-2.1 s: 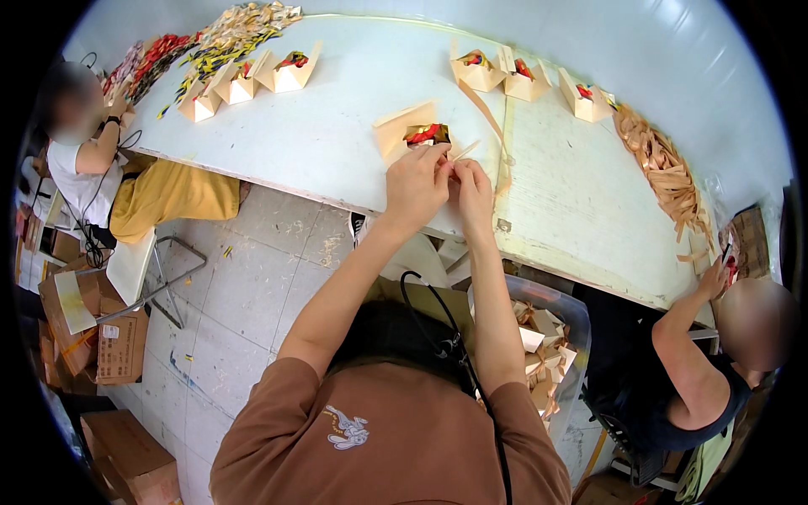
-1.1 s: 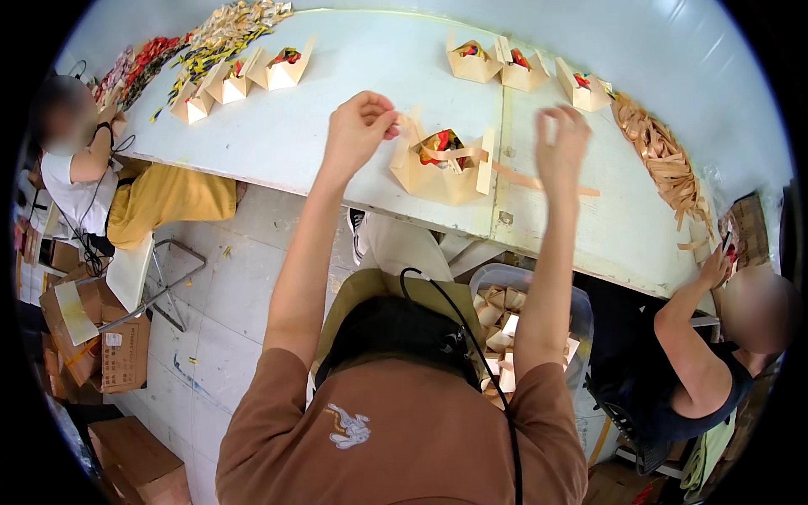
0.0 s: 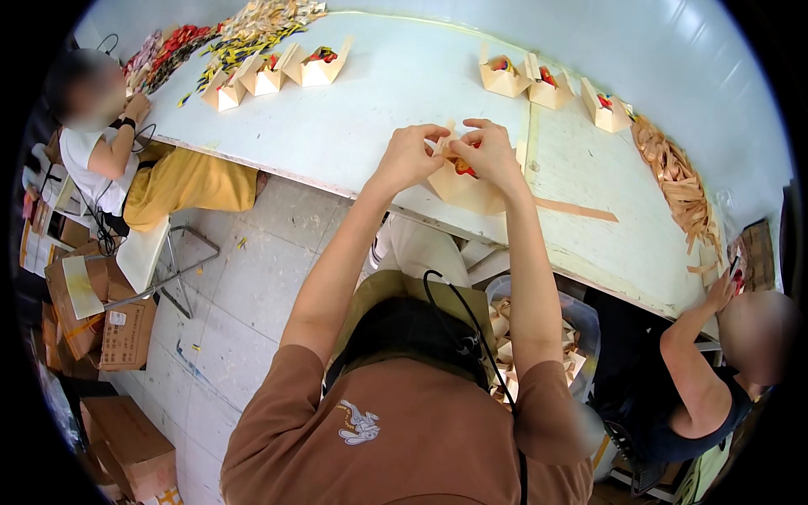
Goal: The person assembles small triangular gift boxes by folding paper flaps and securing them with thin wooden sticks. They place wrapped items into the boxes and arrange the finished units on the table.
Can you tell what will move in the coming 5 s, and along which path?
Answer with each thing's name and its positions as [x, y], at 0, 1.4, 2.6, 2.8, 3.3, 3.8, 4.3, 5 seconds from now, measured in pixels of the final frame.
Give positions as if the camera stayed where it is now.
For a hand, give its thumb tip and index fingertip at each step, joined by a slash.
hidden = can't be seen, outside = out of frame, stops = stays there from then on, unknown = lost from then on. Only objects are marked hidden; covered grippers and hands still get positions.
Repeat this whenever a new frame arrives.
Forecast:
cream paper gift box: [467, 174] [475, 177] [475, 198] [470, 197] [473, 187] [484, 183] [462, 181] [458, 186]
tan ribbon strip: [537, 202] [472, 153] [505, 148] [498, 161] [491, 147] [510, 137] [464, 162] [453, 171]
left hand: [438, 158]/[446, 135] [386, 139]/[392, 125] [504, 145]/[499, 141] [498, 142]/[494, 143] [493, 149]/[495, 143] [496, 145]/[491, 145] [448, 155]/[439, 150] [456, 175]/[449, 159]
right hand: [454, 146]/[456, 149] [523, 160]/[525, 157] [509, 116]/[505, 115] [520, 122]/[515, 113] [526, 108]/[509, 99] [532, 124]/[521, 117] [476, 201]/[493, 159] [462, 203]/[472, 168]

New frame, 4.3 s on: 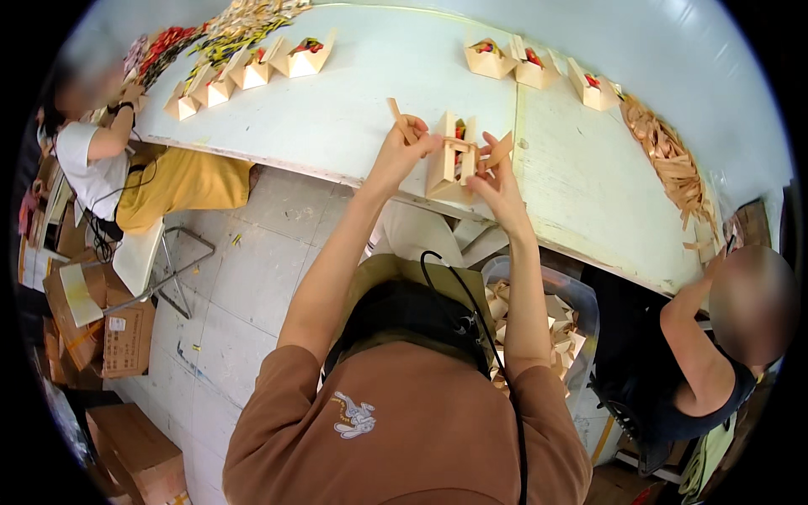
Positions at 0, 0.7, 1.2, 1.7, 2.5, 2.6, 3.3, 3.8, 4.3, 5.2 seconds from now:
cream paper gift box: [453, 162] [450, 166] [449, 166] [449, 165] [449, 176] [455, 176] [464, 180] [476, 193] stops
tan ribbon strip: [454, 143] [444, 151] [440, 155] [451, 153] [461, 157] [476, 157] [478, 177] [478, 170] [479, 169] [485, 162]
left hand: [438, 136]/[429, 132] [448, 154]/[439, 140] [429, 157]/[440, 145] [417, 163]/[422, 155] [453, 158]/[453, 161] [470, 158]/[471, 160] [461, 152]/[447, 146] [476, 165]/[464, 159] stops
right hand: [468, 180]/[483, 139] [455, 182]/[463, 148] [472, 163]/[465, 141] [473, 169]/[479, 152] [477, 154]/[477, 154] [481, 153]/[480, 154] [495, 158]/[484, 156] [495, 156]/[490, 164] [489, 158]/[486, 166] [492, 166]/[503, 167]

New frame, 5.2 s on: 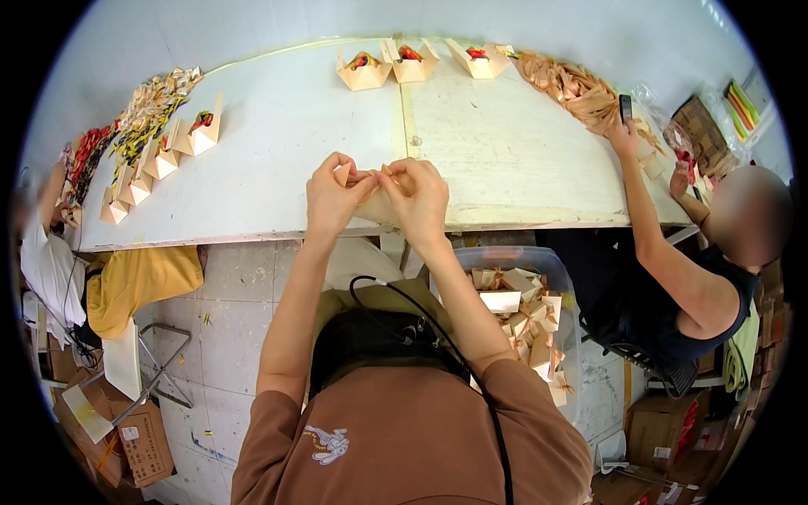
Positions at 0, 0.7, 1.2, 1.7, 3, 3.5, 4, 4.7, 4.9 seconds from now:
cream paper gift box: [377, 202] [377, 201] [431, 212] hidden hidden hidden hidden hidden hidden
tan ribbon strip: [376, 174] [375, 182] [429, 221] hidden hidden hidden hidden hidden hidden
cream paper gift box: [478, 61] [478, 61] [478, 61] [478, 61] [471, 65] [251, 151] stops
bundle of tan ribbons: [568, 87] [568, 87] [568, 87] [568, 87] [568, 87] [568, 87] [557, 78] [451, 128] [468, 118]
left hand: [373, 177]/[354, 176] [358, 181]/[342, 182] [384, 217]/[373, 215] [299, 193]/[289, 182] [287, 203]/[282, 192] [300, 192]/[300, 159] [281, 185]/[269, 151] [289, 197]/[279, 170] [310, 200]/[300, 173]
right hand: [382, 175]/[393, 173] [397, 164]/[400, 170] [481, 201]/[484, 206] [471, 136]/[481, 112] [440, 94]/[451, 76] [494, 77]/[499, 57] [520, 94]/[522, 84] [472, 106]/[489, 110] [505, 79]/[510, 81]

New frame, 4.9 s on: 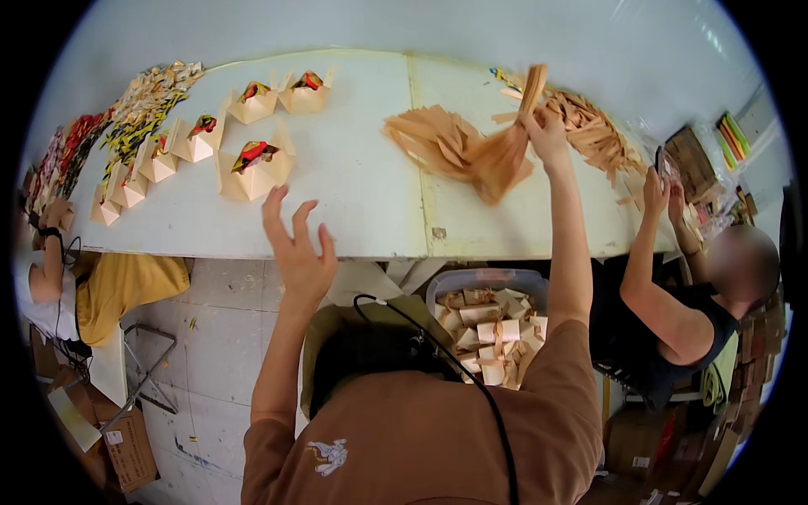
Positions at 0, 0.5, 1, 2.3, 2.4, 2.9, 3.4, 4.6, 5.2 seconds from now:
bundle of tan ribbons: [480, 151] [441, 265] [456, 258] [304, 308] [278, 307] [235, 294] [430, 96] [434, 73] [434, 73]
tan ribbon strip: hidden hidden hidden hidden hidden hidden hidden [417, 104] [479, 142]
left hand: [324, 228]/[316, 201] [470, 232]/[471, 201] [479, 265]/[465, 259] [273, 307]/[283, 263] [228, 329]/[240, 281] [181, 311]/[166, 276] [380, 56]/[377, 50] [248, 191]/[252, 164] [303, 162]/[296, 142]
right hand: [517, 114]/[519, 114] [478, 190]/[515, 151] [479, 258]/[484, 251] [377, 267]/[374, 261] [337, 300]/[325, 297] [309, 379]/[289, 363] [484, 122]/[481, 93] [439, 133]/[436, 114] [509, 163]/[503, 152]

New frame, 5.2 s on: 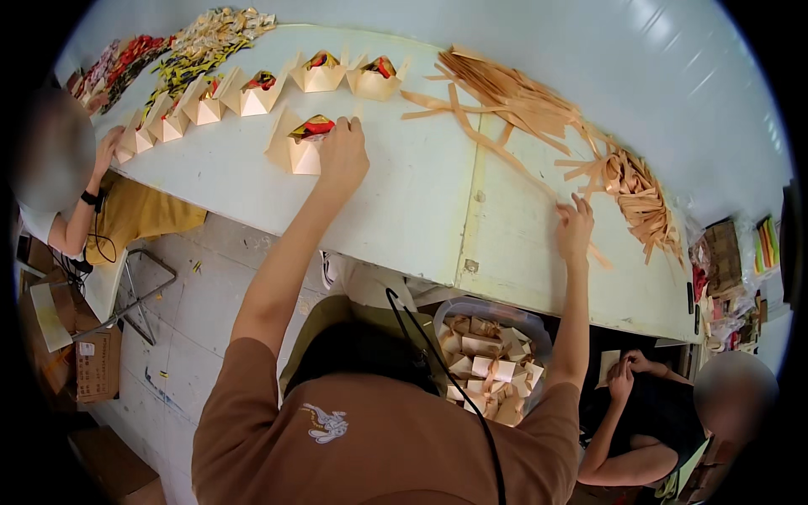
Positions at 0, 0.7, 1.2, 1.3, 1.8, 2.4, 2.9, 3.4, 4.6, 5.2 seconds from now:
cream paper gift box: [309, 141] [401, 170] [424, 190] [424, 191] [424, 192] [399, 197] [440, 222] [439, 224] [422, 226] [427, 233]
tan ribbon strip: [537, 183] [542, 235] [523, 225] [524, 224] [526, 224] [525, 221] [437, 194] [453, 214] [401, 189] [427, 209]
left hand: [356, 150]/[355, 127] [423, 194]/[425, 184] [437, 210]/[444, 197] [437, 211]/[444, 198] [439, 214]/[446, 200] [440, 199]/[439, 194] [385, 163]/[378, 151] [408, 197]/[401, 175] [321, 193]/[326, 176] [372, 197]/[366, 198]
right hand: [559, 214]/[556, 201] [492, 188]/[487, 181] [462, 214]/[453, 221] [461, 213]/[453, 217] [458, 209]/[451, 212] [457, 200]/[453, 218] [436, 167]/[447, 159] [417, 180]/[424, 184] [467, 193]/[483, 189] [474, 213]/[480, 232]

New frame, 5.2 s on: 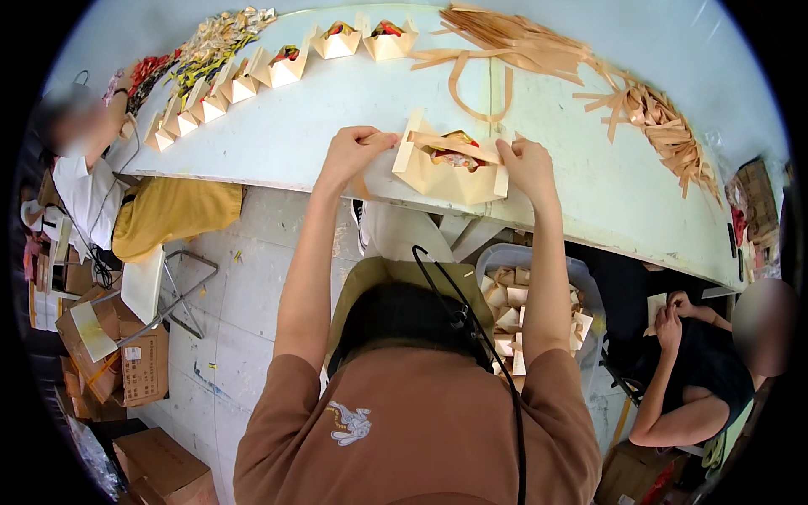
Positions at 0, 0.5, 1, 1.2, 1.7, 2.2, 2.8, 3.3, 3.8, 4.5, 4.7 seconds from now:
cream paper gift box: [452, 165] [463, 172] [470, 182] [470, 181] [476, 183] [485, 197] [478, 172] [487, 161] stops
tan ribbon strip: [449, 146] [463, 150] [505, 122] [508, 115] [516, 123] [516, 143] [482, 151] [481, 151] [484, 152] [478, 147] [478, 149]
left hand: [393, 141]/[389, 145] [341, 134]/[346, 139] [510, 121]/[503, 118] [506, 113]/[508, 111] [518, 105]/[521, 107] [508, 142]/[504, 133] [406, 142]/[404, 140] [477, 165]/[470, 145] [479, 165]/[476, 148] [479, 161]/[477, 165] [478, 162]/[477, 167]
right hand: [496, 144]/[507, 164] [571, 156]/[563, 167] [499, 100]/[512, 96] [495, 120]/[514, 89] [532, 103]/[521, 100] [530, 106]/[502, 102] [552, 171]/[554, 165] [470, 196]/[509, 154] [474, 187]/[511, 153] [467, 185]/[495, 146] [474, 185]/[492, 146]

